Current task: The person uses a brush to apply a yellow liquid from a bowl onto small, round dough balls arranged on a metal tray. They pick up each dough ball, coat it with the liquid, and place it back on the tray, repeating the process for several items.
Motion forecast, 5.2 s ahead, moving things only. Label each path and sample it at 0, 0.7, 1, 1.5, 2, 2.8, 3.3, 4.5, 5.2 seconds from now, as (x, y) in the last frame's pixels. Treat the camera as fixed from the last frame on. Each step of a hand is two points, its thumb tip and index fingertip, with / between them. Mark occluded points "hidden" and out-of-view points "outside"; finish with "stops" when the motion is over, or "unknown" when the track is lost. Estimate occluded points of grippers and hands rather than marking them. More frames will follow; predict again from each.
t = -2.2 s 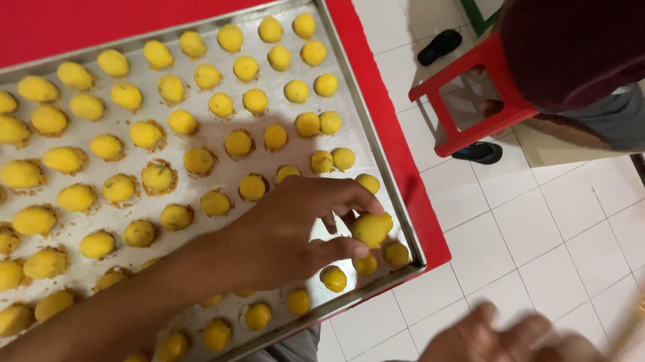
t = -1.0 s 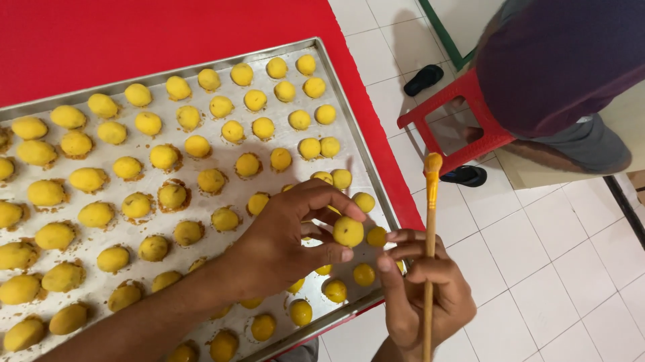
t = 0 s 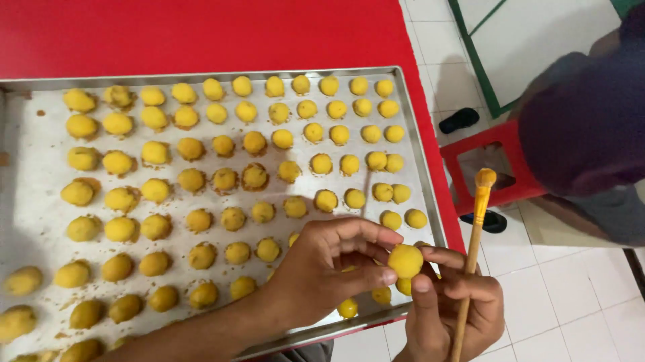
round yellow dough ball: (405, 261) (37, 294) outside outside outside outside outside outside outside
long wooden-handled brush: (470, 277) (135, 226) outside outside outside outside outside outside outside
left hand: (398, 278)/(402, 244) (19, 314)/(44, 269) outside outside outside outside outside outside outside
right hand: (423, 279)/(445, 290) (148, 252)/(119, 233) outside outside outside outside outside outside outside

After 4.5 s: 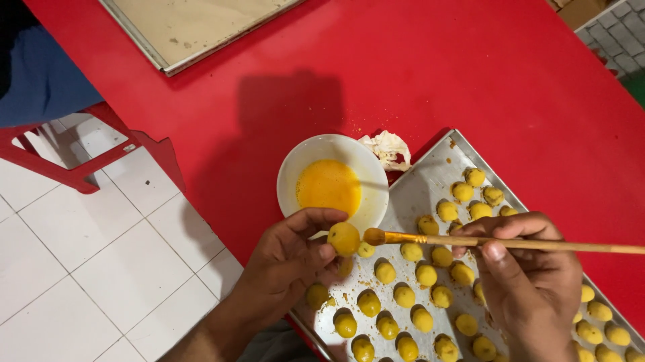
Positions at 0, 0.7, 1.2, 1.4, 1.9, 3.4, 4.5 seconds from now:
round yellow dough ball: (344, 238) (345, 245) (346, 241) (346, 243) (343, 243) (312, 254) (315, 249)
long wooden-handled brush: (506, 243) (502, 248) (508, 268) (506, 269) (509, 274) (431, 222) (437, 216)
left hand: (334, 250)/(343, 220) (332, 250)/(336, 230) (347, 260)/(340, 226) (347, 263)/(334, 230) (351, 267)/(327, 233) (315, 274)/(302, 244) (321, 271)/(306, 239)
right hand: (487, 245)/(492, 235) (483, 251)/(487, 238) (483, 269)/(492, 256) (474, 267)/(484, 258) (480, 273)/(493, 262) (392, 229)/(392, 220) (439, 218)/(439, 219)

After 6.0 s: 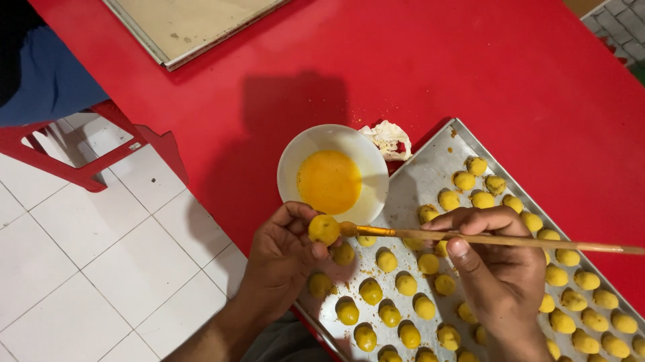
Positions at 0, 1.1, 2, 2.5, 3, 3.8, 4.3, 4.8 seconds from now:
round yellow dough ball: (324, 230) (332, 238) (333, 234) (315, 224) (317, 216) (326, 222) (336, 227) (332, 227)
long wooden-handled brush: (492, 240) (493, 254) (504, 248) (441, 215) (446, 199) (470, 223) (496, 247) (502, 251)
left hand: (325, 248)/(313, 221) (344, 263)/(321, 230) (340, 259)/(321, 227) (324, 251)/(304, 211) (313, 229)/(308, 207) (330, 236)/(314, 215) (346, 252)/(321, 223) (342, 247)/(318, 218)
right hand: (453, 241)/(466, 233) (463, 256)/(472, 247) (469, 246)/(477, 239) (403, 219)/(403, 213) (410, 203)/(414, 200) (450, 228)/(457, 221) (455, 247)/(469, 237) (469, 249)/(478, 243)

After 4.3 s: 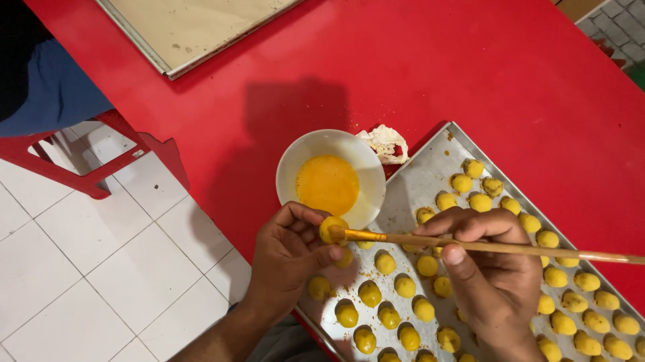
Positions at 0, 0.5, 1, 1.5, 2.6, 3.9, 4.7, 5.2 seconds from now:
round yellow dough ball: (334, 230) (330, 230) (326, 229) (334, 232) (336, 231) (333, 228) (343, 242) (344, 244)
long wooden-handled brush: (489, 247) (495, 251) (487, 253) (498, 256) (509, 263) (518, 260) stops
left hand: (344, 255)/(319, 226) (340, 250)/(316, 222) (326, 241)/(317, 218) (343, 254)/(320, 227) (344, 248)/(326, 224) (323, 238)/(335, 211) (350, 266)/(342, 227) (340, 264)/(340, 216)
right hand: (450, 248)/(463, 238) (463, 250)/(472, 244) (449, 252)/(460, 247) (454, 254)/(467, 247) (462, 259)/(476, 253) (498, 258)/(509, 249) (481, 263)/(497, 255) (484, 259)/(498, 251)

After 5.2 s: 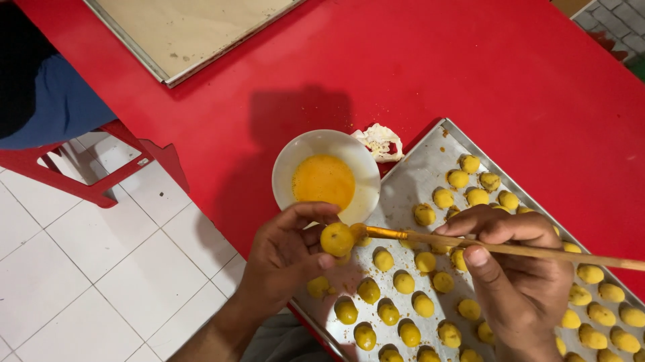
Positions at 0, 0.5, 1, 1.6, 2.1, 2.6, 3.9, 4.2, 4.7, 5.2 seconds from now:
round yellow dough ball: (337, 239) (335, 244) (338, 228) (338, 230) (337, 236) (337, 235) (338, 244) (340, 245) (333, 237) (330, 250)
long wooden-handled brush: (501, 248) (502, 250) (504, 251) (497, 259) (499, 249) (500, 245) (504, 258) (502, 259) (488, 288) (493, 262)
left hand: (333, 258)/(333, 212) (318, 247)/(336, 227) (318, 221)/(321, 220) (343, 251)/(333, 222) (341, 255)/(336, 229) (332, 252)/(342, 214) (336, 263)/(339, 227) (337, 262)/(340, 225) (336, 255)/(324, 223) (333, 268)/(321, 237)
right hand: (473, 248)/(486, 240) (474, 252)/(489, 242) (476, 253)/(492, 243) (471, 260)/(487, 251) (473, 250)/(491, 239) (469, 246)/(486, 238) (481, 259)/(499, 248) (482, 261)/(499, 251) (453, 289)/(468, 276) (465, 263)/(485, 254)

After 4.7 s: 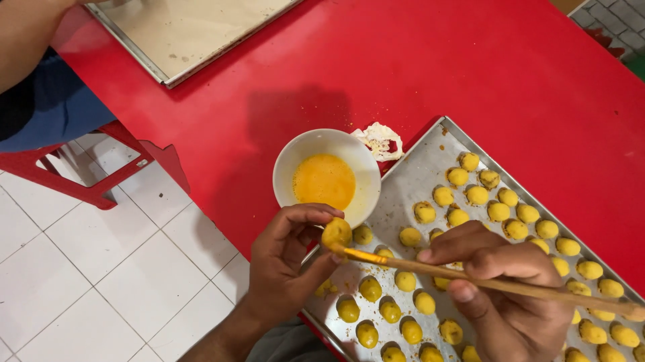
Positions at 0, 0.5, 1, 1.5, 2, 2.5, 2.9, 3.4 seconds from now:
round yellow dough ball: (337, 234) (334, 248) (329, 243) (324, 232) (329, 257) (328, 240) (324, 236) (329, 249)
long wooden-handled brush: (492, 283) (497, 258) (500, 259) (488, 300) (497, 277) (496, 279) (490, 288) (495, 288)
left hand: (339, 253)/(327, 221) (337, 265)/(325, 235) (323, 263)/(326, 223) (311, 248)/(326, 215) (310, 267)/(339, 237) (308, 233)/(320, 221) (339, 262)/(329, 217) (341, 273)/(332, 230)
right hand: (457, 284)/(472, 271) (468, 259)/(488, 250) (479, 261)/(498, 251) (448, 304)/(465, 289) (478, 281)/(498, 269) (475, 285)/(491, 271) (456, 293)/(475, 280) (471, 294)/(494, 280)

